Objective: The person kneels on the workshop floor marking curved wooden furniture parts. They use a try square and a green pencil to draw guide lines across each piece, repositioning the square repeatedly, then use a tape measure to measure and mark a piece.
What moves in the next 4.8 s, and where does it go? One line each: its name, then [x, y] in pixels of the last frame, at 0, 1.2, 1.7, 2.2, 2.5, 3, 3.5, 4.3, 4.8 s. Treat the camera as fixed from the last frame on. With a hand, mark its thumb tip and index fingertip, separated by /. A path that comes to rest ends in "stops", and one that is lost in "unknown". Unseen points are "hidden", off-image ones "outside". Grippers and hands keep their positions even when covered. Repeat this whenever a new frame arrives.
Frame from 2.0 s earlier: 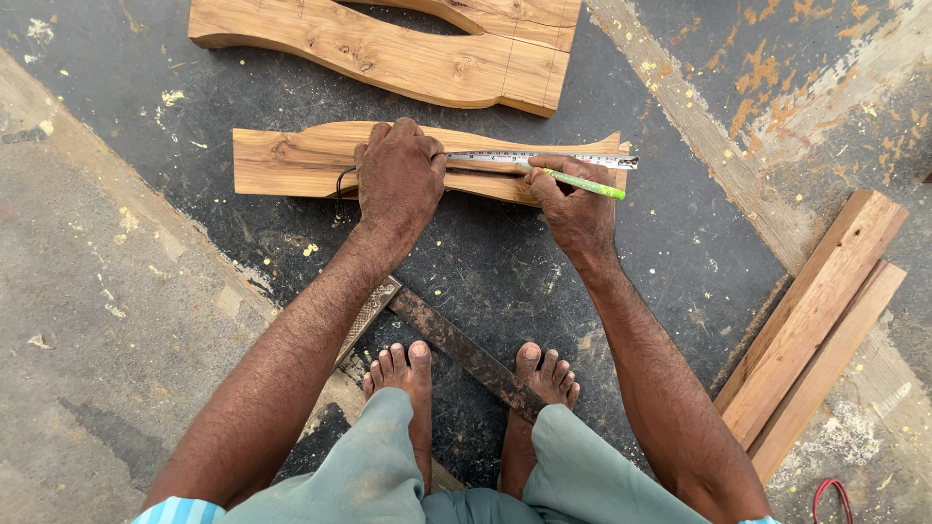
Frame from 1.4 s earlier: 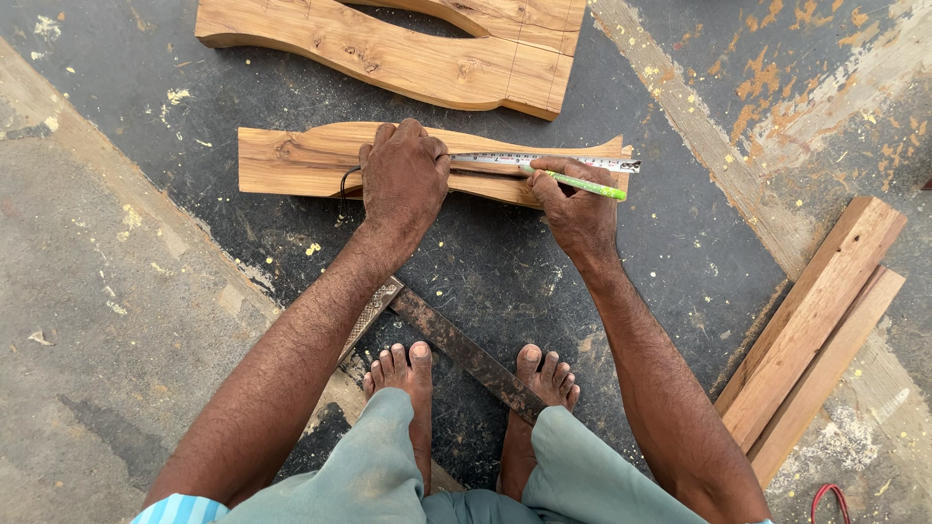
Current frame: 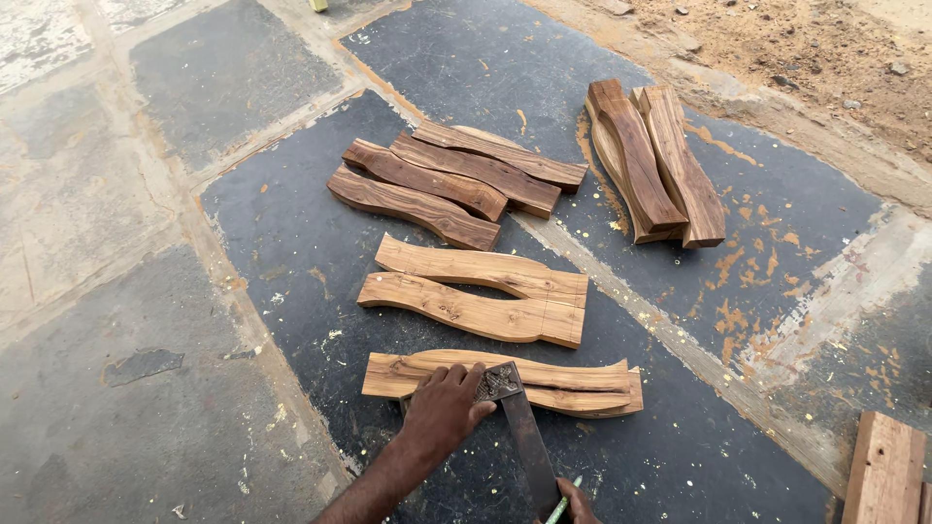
green pencil: [564, 502] [551, 477] [556, 478] [557, 477] [557, 475] [621, 455] [580, 418] [595, 446] [599, 459]
rusty metal try square: [517, 415] [526, 412] [530, 411] [530, 413] [530, 412] [536, 408] [536, 408] [535, 408] [558, 417]
left hand: [494, 409]/[477, 366] [545, 442]/[534, 358] [550, 444]/[534, 359] [546, 446]/[532, 361] [545, 445]/[530, 361] [554, 441]/[537, 357] [554, 440]/[537, 359] [550, 443]/[533, 361] [573, 454]/[557, 368]
right hand: [538, 487]/[539, 448] [533, 449]/[531, 430] [540, 450]/[539, 428] [541, 450]/[540, 427] [541, 449]/[540, 427] [599, 438]/[597, 425] [564, 413]/[564, 399] [576, 453]/[570, 460] [570, 461]/[575, 436]

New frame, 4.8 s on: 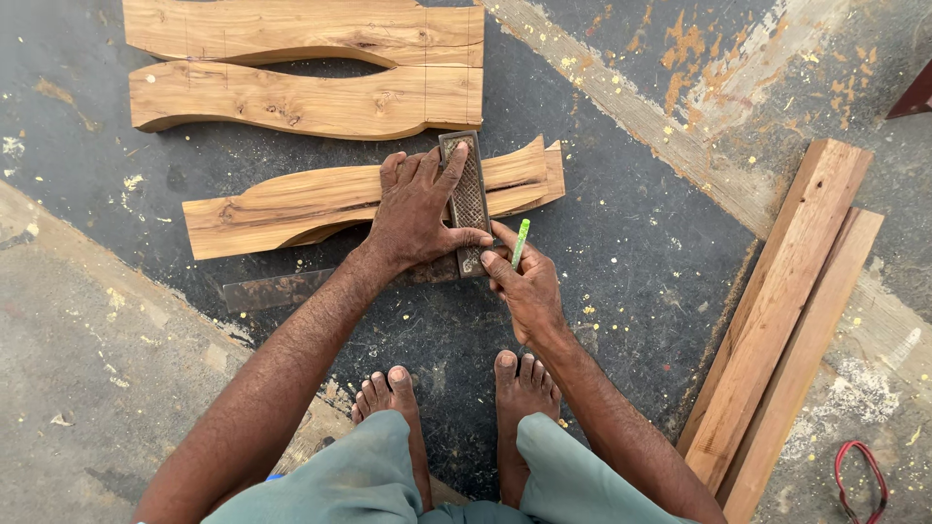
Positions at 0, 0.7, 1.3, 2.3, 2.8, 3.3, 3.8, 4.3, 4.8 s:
green pencil: [518, 247] [517, 246] [516, 245] [542, 192] [530, 233] [425, 372] [504, 171] [552, 287] [598, 214]
rusty metal try square: [466, 215] [474, 213] [476, 213] [473, 212] [472, 214] [352, 390] [304, 409] [270, 432] [270, 432]
curved wooden leg with dark crack: [367, 198] [367, 198] [367, 198] [367, 198] [367, 198] [367, 198] [374, 183] [421, 303] [412, 287]
left hand: [489, 249]/[461, 149] [486, 246]/[457, 148] [486, 245]/[458, 148] [488, 249]/[461, 149] [489, 247]/[462, 150] [366, 334]/[305, 312] [327, 349]/[286, 343] [300, 319]/[288, 280] [265, 248]/[251, 253]
right hand: [486, 257]/[492, 227] [486, 256]/[488, 226] [485, 255]/[488, 226] [519, 203]/[515, 192] [517, 243]/[508, 253] [404, 402]/[407, 403] [538, 196]/[498, 136] [564, 329]/[540, 285] [573, 223]/[589, 227]

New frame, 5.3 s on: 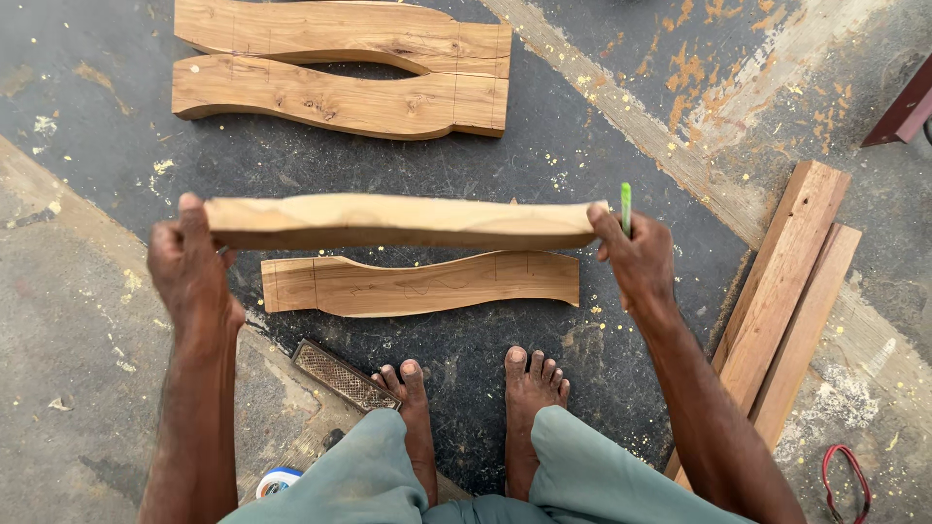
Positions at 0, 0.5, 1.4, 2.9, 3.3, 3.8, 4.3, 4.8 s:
green pencil: [626, 211] [626, 305] [632, 292] [491, 347] [616, 256] [580, 256] stops
blue and white tape measure: [278, 482] hidden hidden [471, 360] [435, 281] [424, 278] stops
curved wooden leg with brown patch: [405, 221] [420, 296] stops
left hand: [196, 209]/[202, 230] [387, 345]/[345, 271] [295, 413]/[292, 425] [418, 350]/[421, 361] [252, 294]/[244, 302] [244, 290]/[247, 296] stops
right hand: [597, 215]/[597, 233] [603, 310]/[603, 303] [610, 296]/[599, 296] [461, 374]/[464, 348] [579, 271]/[603, 254] [557, 267]/[580, 251] stops

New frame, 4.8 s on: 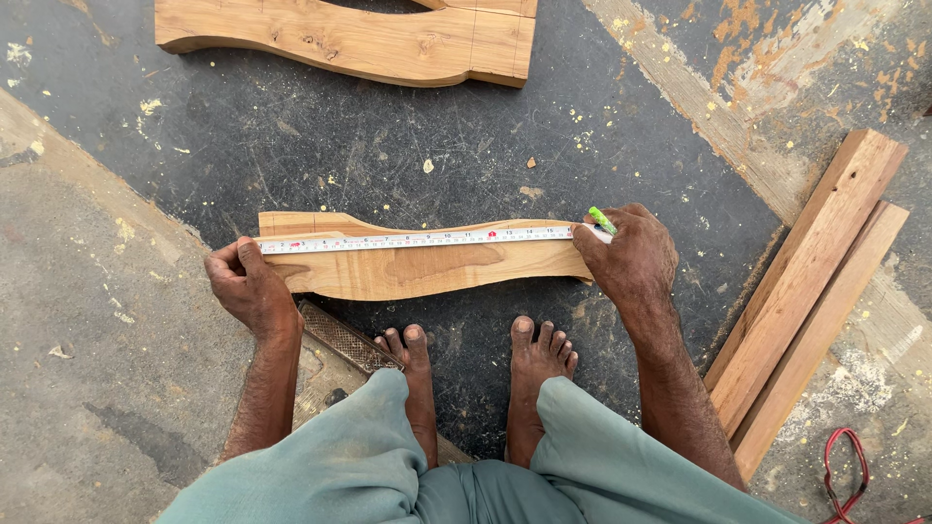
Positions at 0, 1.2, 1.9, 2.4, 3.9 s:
green pencil: [603, 221] [604, 235] [611, 234] [601, 275] [575, 272]
blue and white tape measure: [433, 239] [433, 257] [426, 263] [416, 264] [412, 262]
left hand: [241, 242]/[247, 251] [247, 265]/[249, 267] [564, 349]/[584, 282] [571, 324]/[580, 276] [572, 329]/[577, 289]
right hand: [575, 235]/[601, 220] [579, 250]/[608, 227] [585, 249]/[616, 250] [566, 276]/[567, 262] [554, 273]/[553, 256]

